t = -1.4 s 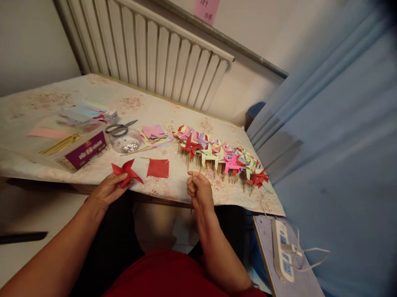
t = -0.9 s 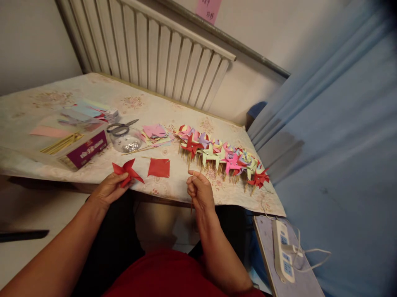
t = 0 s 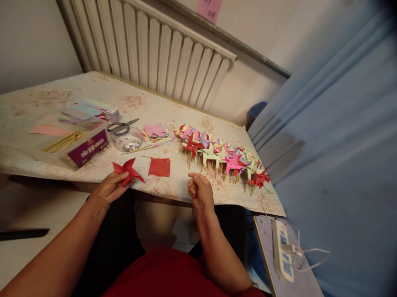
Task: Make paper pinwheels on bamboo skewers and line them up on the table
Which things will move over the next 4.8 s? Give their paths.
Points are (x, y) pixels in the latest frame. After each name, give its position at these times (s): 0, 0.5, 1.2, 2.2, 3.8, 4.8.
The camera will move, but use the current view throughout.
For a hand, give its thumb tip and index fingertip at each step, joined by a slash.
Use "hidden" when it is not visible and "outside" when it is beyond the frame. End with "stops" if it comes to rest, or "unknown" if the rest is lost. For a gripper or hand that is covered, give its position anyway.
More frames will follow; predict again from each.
red paper pinwheel head: (129, 172) (129, 172) (129, 171) (150, 156) hidden (170, 152)
bamboo skewer: (193, 206) (193, 206) (194, 204) (191, 191) (183, 172) (177, 168)
right hand: (194, 176)/(191, 175) (194, 176)/(193, 177) (193, 178)/(192, 175) (191, 167)/(190, 170) (182, 157)/(182, 159) (177, 154)/(179, 153)

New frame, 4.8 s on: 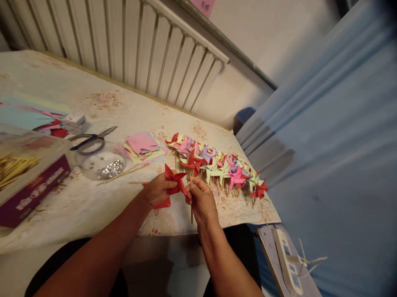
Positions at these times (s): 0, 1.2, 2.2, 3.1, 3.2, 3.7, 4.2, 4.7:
bamboo skewer: (191, 205) (182, 214) stops
left hand: (178, 185)/(180, 181) (173, 185)/(169, 184) (174, 184)/(170, 184) (174, 184)/(171, 184) (173, 184)/(171, 184) (174, 185)/(172, 185) (174, 185)/(173, 184) (176, 185)/(176, 186)
right hand: (189, 185)/(189, 180) (179, 187)/(182, 188) stops

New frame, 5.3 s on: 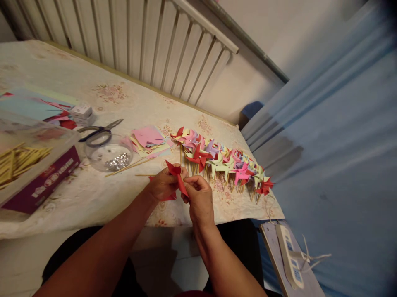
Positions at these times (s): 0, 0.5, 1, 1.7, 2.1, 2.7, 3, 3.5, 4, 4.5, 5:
red paper pinwheel head: (177, 175) (179, 174) (181, 171) (174, 164) (175, 164) (181, 163) stops
bamboo skewer: hidden hidden (187, 195) (181, 182) (180, 182) (184, 181) stops
left hand: (182, 178)/(177, 178) (183, 177)/(179, 175) (186, 176)/(186, 179) (177, 164)/(177, 160) (178, 164)/(177, 163) (173, 164)/(171, 167) (172, 170)/(169, 172) (168, 164)/(168, 168) (170, 175)/(171, 172) (173, 174)/(174, 170) (173, 174)/(176, 171)
right hand: (183, 182)/(186, 183) (182, 182)/(185, 183) (184, 180)/(187, 181) (184, 189)/(183, 192) (183, 191)/(181, 194) (186, 188)/(184, 191) stops

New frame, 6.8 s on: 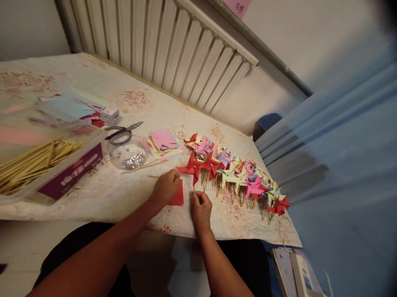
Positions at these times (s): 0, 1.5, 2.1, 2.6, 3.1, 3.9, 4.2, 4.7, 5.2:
left hand: (176, 179)/(179, 180) (183, 175)/(182, 165) (186, 169)/(182, 170) (187, 169)/(182, 170) (188, 170)/(184, 171) (183, 170)/(180, 172) (180, 168)/(178, 171) (179, 169)/(177, 173) (180, 174)/(178, 176)

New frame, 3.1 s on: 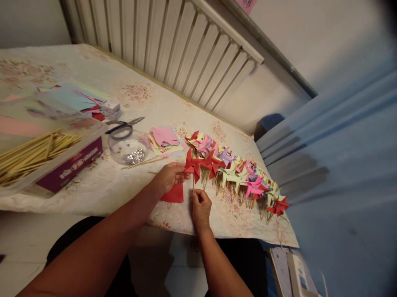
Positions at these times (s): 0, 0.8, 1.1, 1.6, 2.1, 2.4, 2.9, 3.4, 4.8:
left hand: (189, 168)/(184, 168) (184, 167)/(180, 170) (181, 165)/(178, 168) (180, 166)/(177, 170) (180, 171)/(178, 173) (184, 175)/(182, 176) (191, 178)/(187, 179) (193, 181)/(190, 181) (177, 170)/(181, 164)

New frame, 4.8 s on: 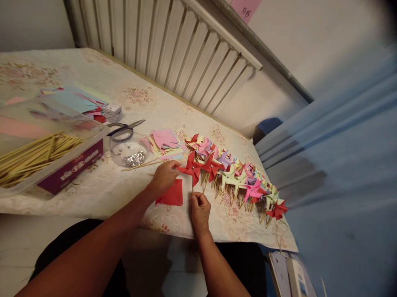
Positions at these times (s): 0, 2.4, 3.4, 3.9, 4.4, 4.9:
left hand: (177, 172)/(181, 167) (175, 170)/(174, 173) (177, 172)/(181, 172) (183, 180)/(182, 181) (190, 183)/(187, 185) (192, 184)/(189, 186)

